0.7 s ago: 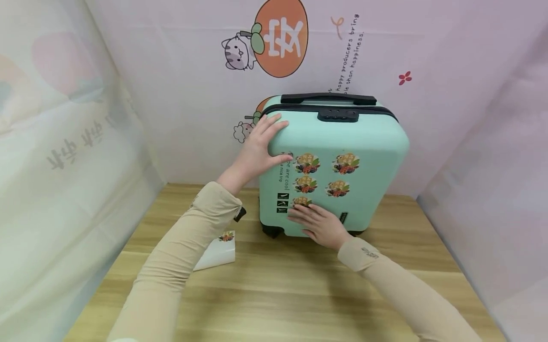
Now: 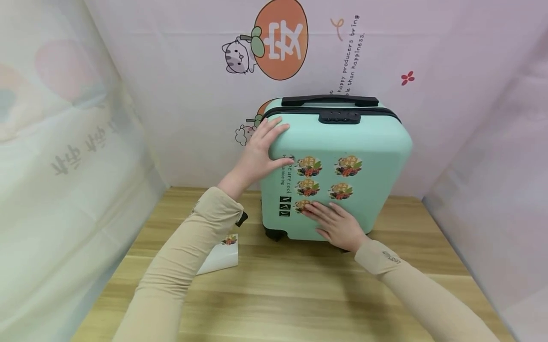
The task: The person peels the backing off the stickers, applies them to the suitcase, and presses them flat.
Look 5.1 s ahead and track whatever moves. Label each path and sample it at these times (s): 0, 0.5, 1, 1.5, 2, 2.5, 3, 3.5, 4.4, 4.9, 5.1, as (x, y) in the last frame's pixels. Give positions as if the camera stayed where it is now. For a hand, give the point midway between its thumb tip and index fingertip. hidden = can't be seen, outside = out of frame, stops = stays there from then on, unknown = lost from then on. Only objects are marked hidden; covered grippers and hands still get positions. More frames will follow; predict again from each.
white sticker backing sheet: (223, 255) (223, 255) (223, 255) (223, 255) (223, 255) (223, 255) (223, 255) (223, 256) (243, 251) (255, 243) (256, 245)
colorful fruit and flower sticker: (230, 239) (230, 239) (230, 239) (230, 239) (230, 239) (230, 239) (230, 239) (233, 243) (257, 240) (269, 231) (273, 234)
right hand: (312, 221) (305, 215) (304, 219) (303, 232) (309, 241) (305, 256) (270, 275) (261, 275) (268, 256) (277, 235) (279, 231)

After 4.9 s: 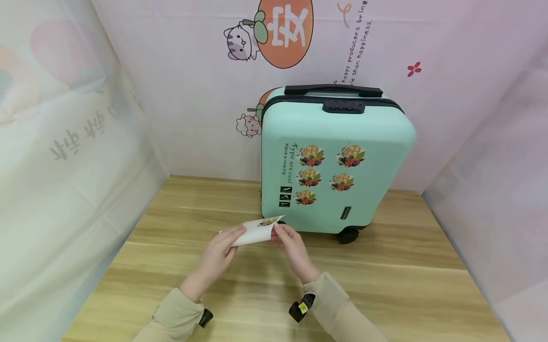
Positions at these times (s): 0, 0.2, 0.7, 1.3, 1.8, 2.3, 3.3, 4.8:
white sticker backing sheet: (254, 232) (255, 233) (268, 231) (271, 234) (266, 242) (262, 252) (255, 264) (263, 247)
colorful fruit and flower sticker: (269, 221) (272, 224) (276, 220) (275, 223) (274, 228) (274, 233) (276, 238) (280, 235)
left hand: (247, 237) (248, 239) (260, 233) (269, 220) (270, 222) (270, 224) (280, 231) (277, 226)

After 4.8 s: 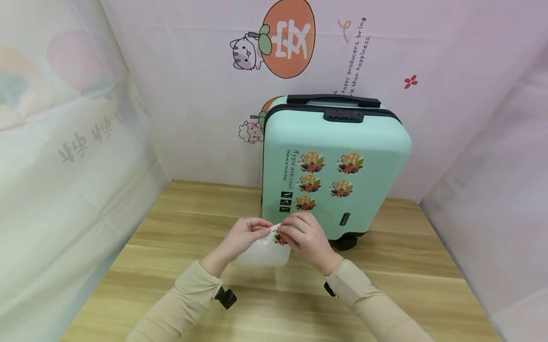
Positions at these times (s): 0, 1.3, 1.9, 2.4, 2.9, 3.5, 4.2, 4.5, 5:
white sticker backing sheet: (264, 249) (264, 240) (244, 243) (237, 242) (226, 243) stops
colorful fruit and flower sticker: (281, 237) (275, 241) (287, 231) (300, 219) (303, 221) (303, 221) (299, 229) (296, 233) (297, 236)
left hand: (277, 230) (268, 228) (240, 227) (227, 230) (213, 233) (204, 226) (286, 216) (295, 224) (296, 233)
right hand: (284, 233) (284, 248) (297, 235) (315, 215) (317, 215) (317, 212) (313, 210) (308, 213) (306, 218)

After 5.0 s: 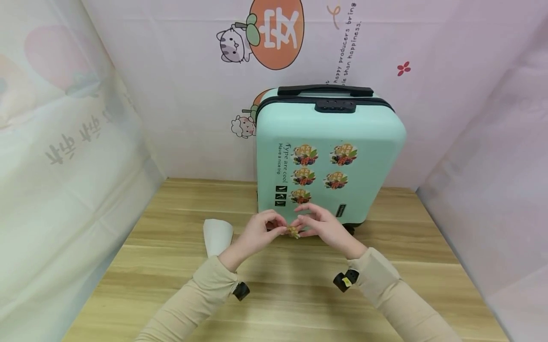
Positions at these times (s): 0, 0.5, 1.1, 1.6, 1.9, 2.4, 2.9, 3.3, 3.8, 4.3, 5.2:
colorful fruit and flower sticker: (293, 231) (289, 223) (306, 216) (325, 207) (328, 204) (331, 203) stops
left hand: (292, 228) (288, 218) (304, 210) (324, 206) (329, 203) (333, 201) (333, 201) (331, 201) (332, 199) (331, 199) (323, 202)
right hand: (301, 212) (317, 206) (318, 212) (335, 206) (340, 203) (343, 202) (343, 201) (343, 200) (343, 200) (343, 200) (359, 193)

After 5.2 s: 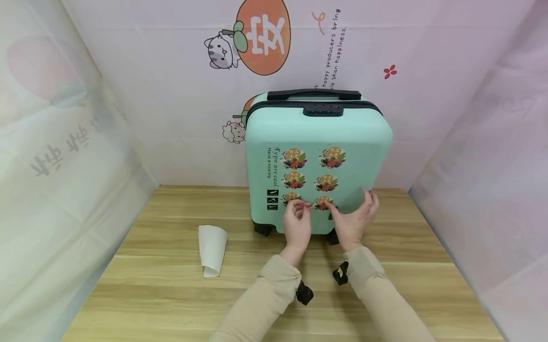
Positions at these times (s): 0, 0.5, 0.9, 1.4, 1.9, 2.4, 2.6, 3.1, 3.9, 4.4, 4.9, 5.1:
left hand: (315, 204) (309, 206) (291, 160) (294, 141) stops
right hand: (351, 195) (350, 196) (348, 203) (320, 222) (323, 215) (329, 211) (330, 212) (316, 224) (321, 222) (329, 218) (333, 216) (326, 219)

